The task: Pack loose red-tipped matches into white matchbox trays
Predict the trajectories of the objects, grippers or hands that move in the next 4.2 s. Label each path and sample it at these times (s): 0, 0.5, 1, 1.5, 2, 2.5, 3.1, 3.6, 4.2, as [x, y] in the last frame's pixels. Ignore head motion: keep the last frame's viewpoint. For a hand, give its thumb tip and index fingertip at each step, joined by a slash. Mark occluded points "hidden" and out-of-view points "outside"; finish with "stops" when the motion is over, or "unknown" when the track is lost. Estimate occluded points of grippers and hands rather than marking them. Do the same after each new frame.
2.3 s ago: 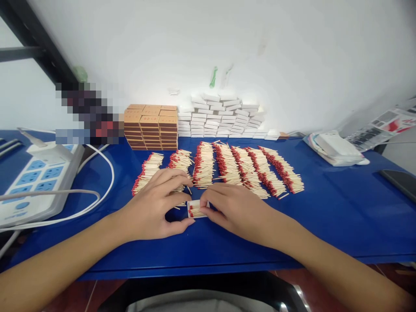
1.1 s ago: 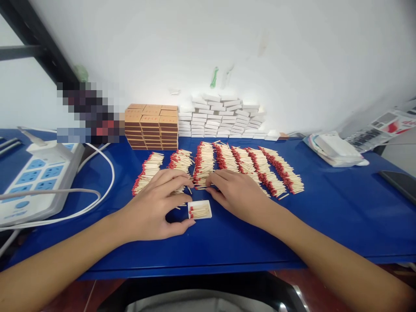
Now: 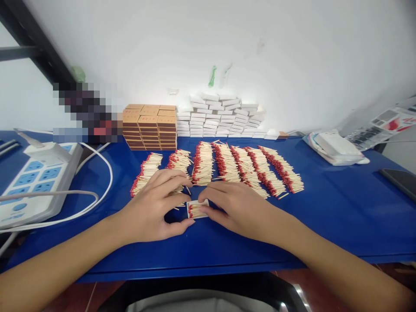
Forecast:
pinch of red-tipped matches: hidden hidden hidden [204, 191] [205, 191] [204, 191] [200, 208] hidden hidden
pinch of red-tipped matches: hidden hidden hidden hidden hidden hidden hidden [202, 190] [198, 203]
right hand: [201, 207]/[202, 207] [205, 200]/[206, 202] [212, 186]/[208, 188] [213, 189]/[215, 191] [217, 190]/[217, 194] [212, 189]/[215, 191] [207, 195]/[207, 195] [212, 187]/[214, 191] [207, 195]/[205, 196]

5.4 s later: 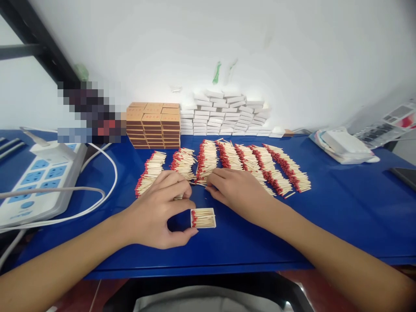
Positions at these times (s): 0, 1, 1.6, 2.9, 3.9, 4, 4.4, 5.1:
white matchbox tray: [203, 218] [203, 212] [203, 207] stops
left hand: [195, 224]/[195, 212] [197, 220]/[195, 207] [195, 216]/[194, 205] [195, 212]/[197, 200] stops
right hand: [208, 186]/[211, 187] [209, 187]/[212, 188] [209, 189]/[213, 190] [217, 182]/[214, 184] [217, 188]/[215, 191] [217, 187]/[215, 189] [211, 187]/[212, 191] [212, 185]/[214, 187]

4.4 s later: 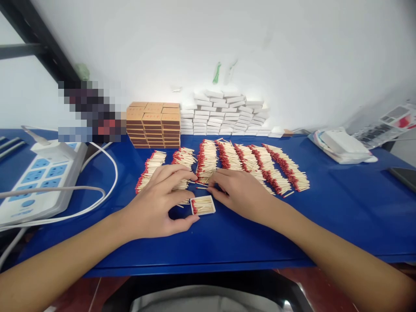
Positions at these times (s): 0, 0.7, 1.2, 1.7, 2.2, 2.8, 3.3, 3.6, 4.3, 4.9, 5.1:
pinch of red-tipped matches: [203, 188] [204, 186] [201, 201] hidden hidden hidden hidden hidden hidden hidden hidden
pinch of red-tipped matches: hidden hidden hidden hidden hidden hidden hidden [207, 192] [202, 201] stops
right hand: [211, 186]/[212, 190] [212, 185]/[213, 186] [210, 197]/[213, 201] [214, 193]/[215, 196] [217, 189]/[216, 194] [214, 183]/[213, 187] [216, 183]/[218, 188] [216, 189]/[213, 191] [206, 198]/[209, 201] [211, 198]/[213, 201] [210, 199]/[211, 201]

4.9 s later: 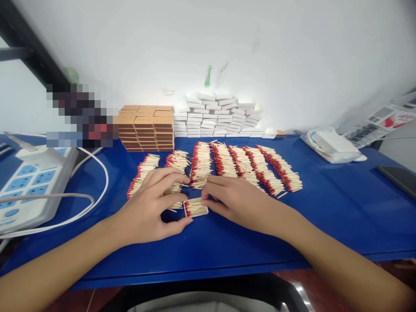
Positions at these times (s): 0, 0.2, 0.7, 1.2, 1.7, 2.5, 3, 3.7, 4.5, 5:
pinch of red-tipped matches: hidden hidden hidden hidden hidden hidden hidden [203, 190] [194, 204] hidden
right hand: [204, 201]/[207, 204] [204, 203]/[204, 205] [201, 205]/[201, 209] [200, 206]/[200, 210] [211, 189]/[208, 192] [208, 189]/[199, 187] [208, 188]/[209, 189] [210, 188]/[212, 191] [199, 204]/[203, 206] [198, 203]/[200, 203]

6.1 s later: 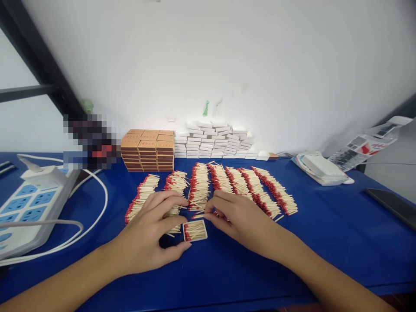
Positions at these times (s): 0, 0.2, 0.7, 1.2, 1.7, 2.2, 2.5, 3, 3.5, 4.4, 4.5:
pinch of red-tipped matches: [200, 216] [193, 230] hidden hidden hidden hidden hidden hidden hidden hidden hidden
pinch of red-tipped matches: hidden hidden hidden hidden [197, 214] [199, 210] [193, 227] hidden hidden hidden hidden
right hand: [207, 215]/[207, 218] [202, 225]/[203, 229] [209, 212]/[208, 213] [201, 213]/[204, 216] [200, 212]/[202, 214] [204, 211]/[207, 211] [200, 223]/[203, 225] [210, 209]/[211, 213] [208, 207]/[210, 210] [199, 212]/[202, 214] [199, 213]/[202, 214]

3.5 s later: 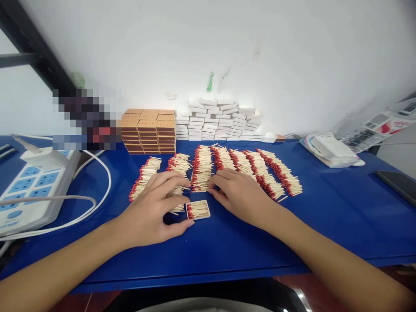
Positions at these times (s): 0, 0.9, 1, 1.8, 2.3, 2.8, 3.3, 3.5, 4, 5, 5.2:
pinch of red-tipped matches: hidden hidden hidden hidden hidden hidden [200, 193] [200, 195] [199, 204] [198, 206] [196, 207]
right hand: [211, 188]/[213, 191] [202, 193]/[205, 194] [202, 193]/[204, 195] [205, 195]/[208, 196] [206, 194]/[207, 196] [209, 191]/[207, 193] [208, 191]/[208, 194] [209, 193]/[210, 196] [210, 201]/[211, 205] [209, 206]/[209, 210] [206, 208]/[206, 213]

